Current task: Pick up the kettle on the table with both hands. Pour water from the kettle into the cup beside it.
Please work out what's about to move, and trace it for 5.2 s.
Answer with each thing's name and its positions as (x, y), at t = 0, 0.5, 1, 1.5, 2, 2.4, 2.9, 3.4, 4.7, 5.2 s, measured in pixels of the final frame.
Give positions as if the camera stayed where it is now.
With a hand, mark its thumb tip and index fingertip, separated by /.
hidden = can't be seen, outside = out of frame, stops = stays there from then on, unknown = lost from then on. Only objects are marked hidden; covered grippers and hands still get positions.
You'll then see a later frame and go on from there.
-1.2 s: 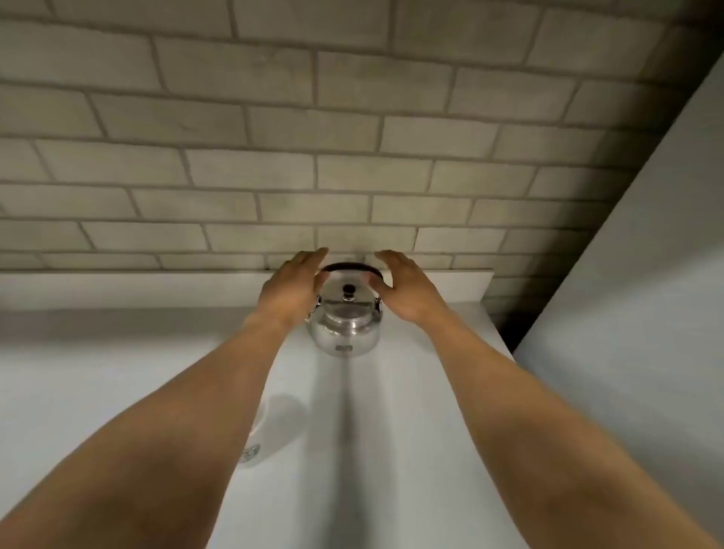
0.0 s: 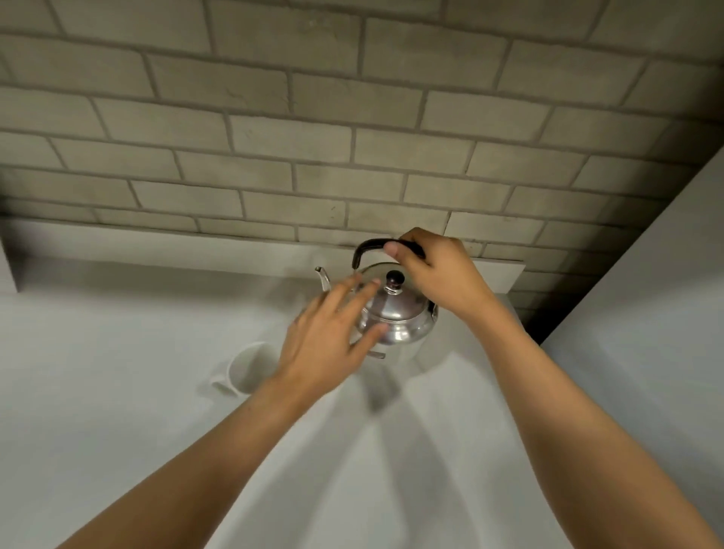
silver kettle with black handle: (393, 306) (384, 364) (362, 372) (359, 365) (364, 361) (367, 357) (364, 353) (360, 349) (353, 357) (352, 371)
left hand: (382, 323)/(373, 281) (391, 377)/(365, 320) (367, 373)/(333, 323) (357, 359)/(327, 316) (360, 354)/(333, 315) (360, 349)/(336, 311) (355, 345)/(332, 309) (348, 340)/(328, 308) (340, 350)/(322, 316) (358, 368)/(332, 323)
right hand: (389, 242)/(396, 255) (372, 288)/(385, 292) (300, 299)/(324, 283) (265, 304)/(292, 284) (256, 304)/(278, 285) (253, 303)/(281, 285) (246, 300)/(274, 280) (244, 303)/(280, 283) (244, 304)/(268, 285) (295, 294)/(308, 278)

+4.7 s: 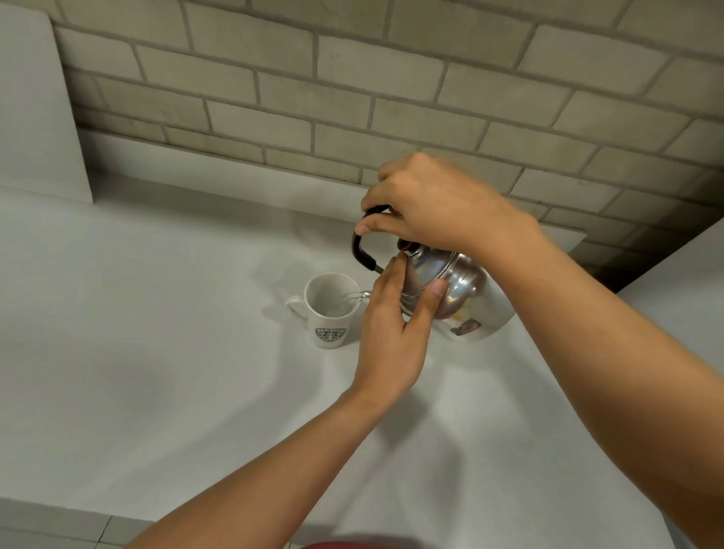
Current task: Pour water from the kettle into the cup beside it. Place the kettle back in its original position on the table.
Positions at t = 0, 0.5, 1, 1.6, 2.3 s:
silver kettle with black handle: (449, 285) (443, 300) (453, 310) (437, 267) (418, 237)
left hand: (436, 278)/(410, 248) (445, 299)/(417, 257) (417, 252)/(413, 219) (416, 209)/(422, 202) (400, 194)/(405, 189)
right hand: (351, 223)/(366, 211) (402, 219)/(406, 208) (462, 239)/(462, 229) (480, 217)/(477, 203) (451, 205)/(447, 203)

